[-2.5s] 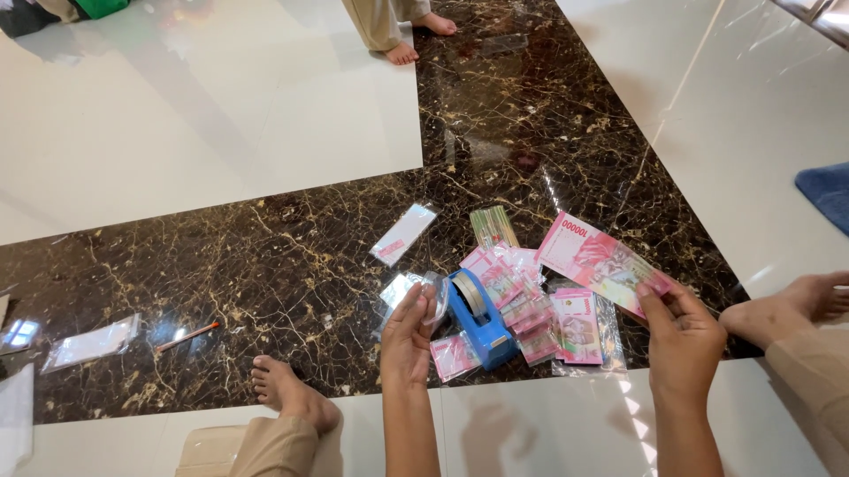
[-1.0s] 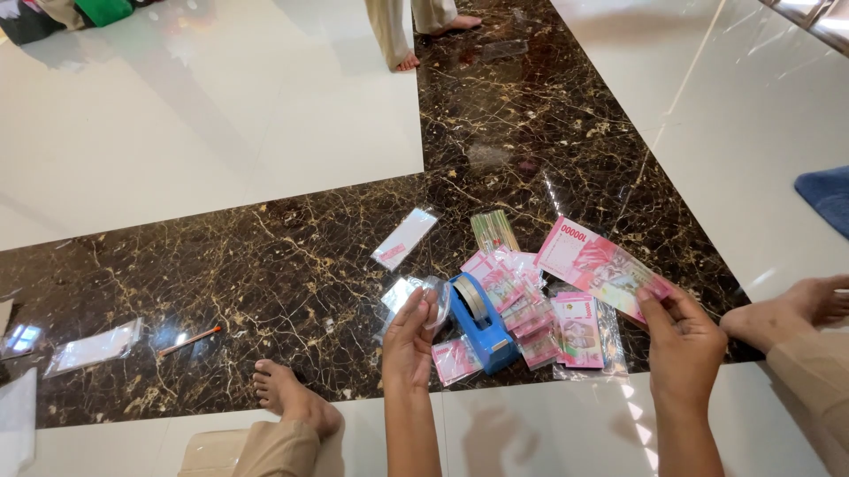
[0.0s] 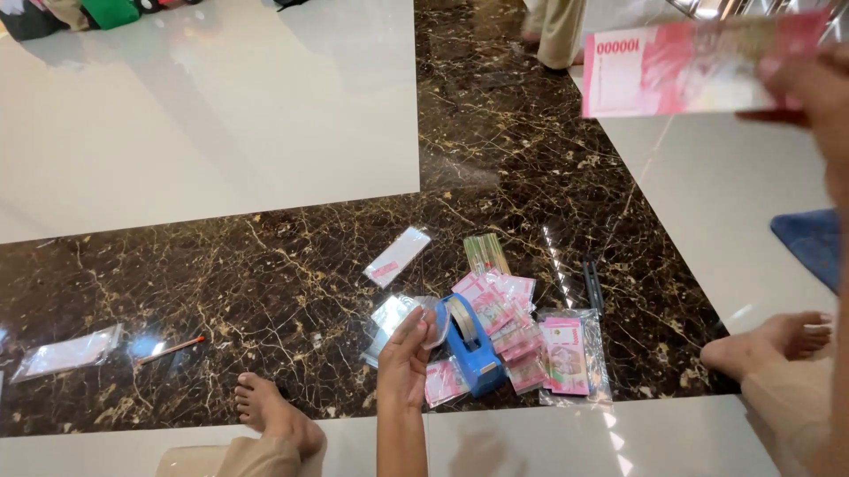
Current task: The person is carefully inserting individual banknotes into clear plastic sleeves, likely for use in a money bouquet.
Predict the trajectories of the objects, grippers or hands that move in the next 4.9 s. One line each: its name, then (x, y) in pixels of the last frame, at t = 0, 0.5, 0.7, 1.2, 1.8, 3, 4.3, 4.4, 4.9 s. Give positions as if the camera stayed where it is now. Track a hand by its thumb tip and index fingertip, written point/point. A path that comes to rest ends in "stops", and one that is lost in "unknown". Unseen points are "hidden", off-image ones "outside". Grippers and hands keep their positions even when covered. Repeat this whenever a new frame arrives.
pink banknote in clear sleeve: (700, 66) (727, 12) (727, 6) (699, 113) (592, 340) (565, 359) (559, 355) (553, 361) (526, 375)
empty clear plastic sleeve: (423, 325) (432, 321) (433, 321) (431, 322) (445, 316) (455, 324) (469, 315) (469, 317) (464, 322)
left hand: (427, 328)/(421, 310) (432, 322)/(425, 305) (434, 321)/(427, 304) (435, 325)/(429, 308) (469, 327)/(452, 304) (488, 342)/(467, 312) (544, 357)/(444, 333) (531, 350)/(494, 324) (508, 344)/(507, 318)
right hand: (763, 60)/(782, 60) (703, 136)/(702, 123) (551, 255)/(547, 240) (603, 289)/(591, 268) (624, 366)/(628, 343) (597, 382)/(602, 348) (580, 378)/(600, 359) (574, 380)/(592, 356) (555, 396)/(564, 380)

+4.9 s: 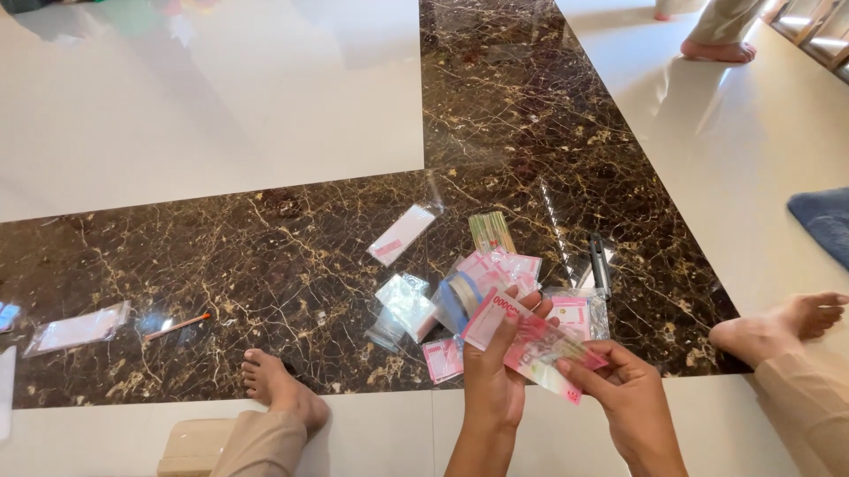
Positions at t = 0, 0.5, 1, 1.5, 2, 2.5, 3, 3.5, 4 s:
pink banknote in clear sleeve: (533, 347) (521, 345) (518, 341) (516, 334) (520, 335) (516, 327) (598, 335) (564, 324) (569, 333)
empty clear plastic sleeve: (471, 294) (467, 294) (472, 296) (486, 294) (491, 292) (487, 297) (417, 320) (409, 317) (410, 312)
left hand: (516, 315)/(515, 290) (507, 313)/(511, 290) (505, 314)/(511, 290) (521, 318)/(527, 295) (535, 323)/(545, 299) (520, 310)/(526, 290) (419, 314)/(420, 300) (403, 321)/(401, 311) (423, 336)/(423, 333)
right hand: (562, 368)/(571, 353) (563, 375)/(563, 355) (572, 370)/(566, 353) (573, 372)/(570, 362) (578, 369)/(578, 356) (566, 361)/(574, 320) (611, 370)/(622, 363) (560, 330)/(564, 317) (586, 364)/(598, 355)

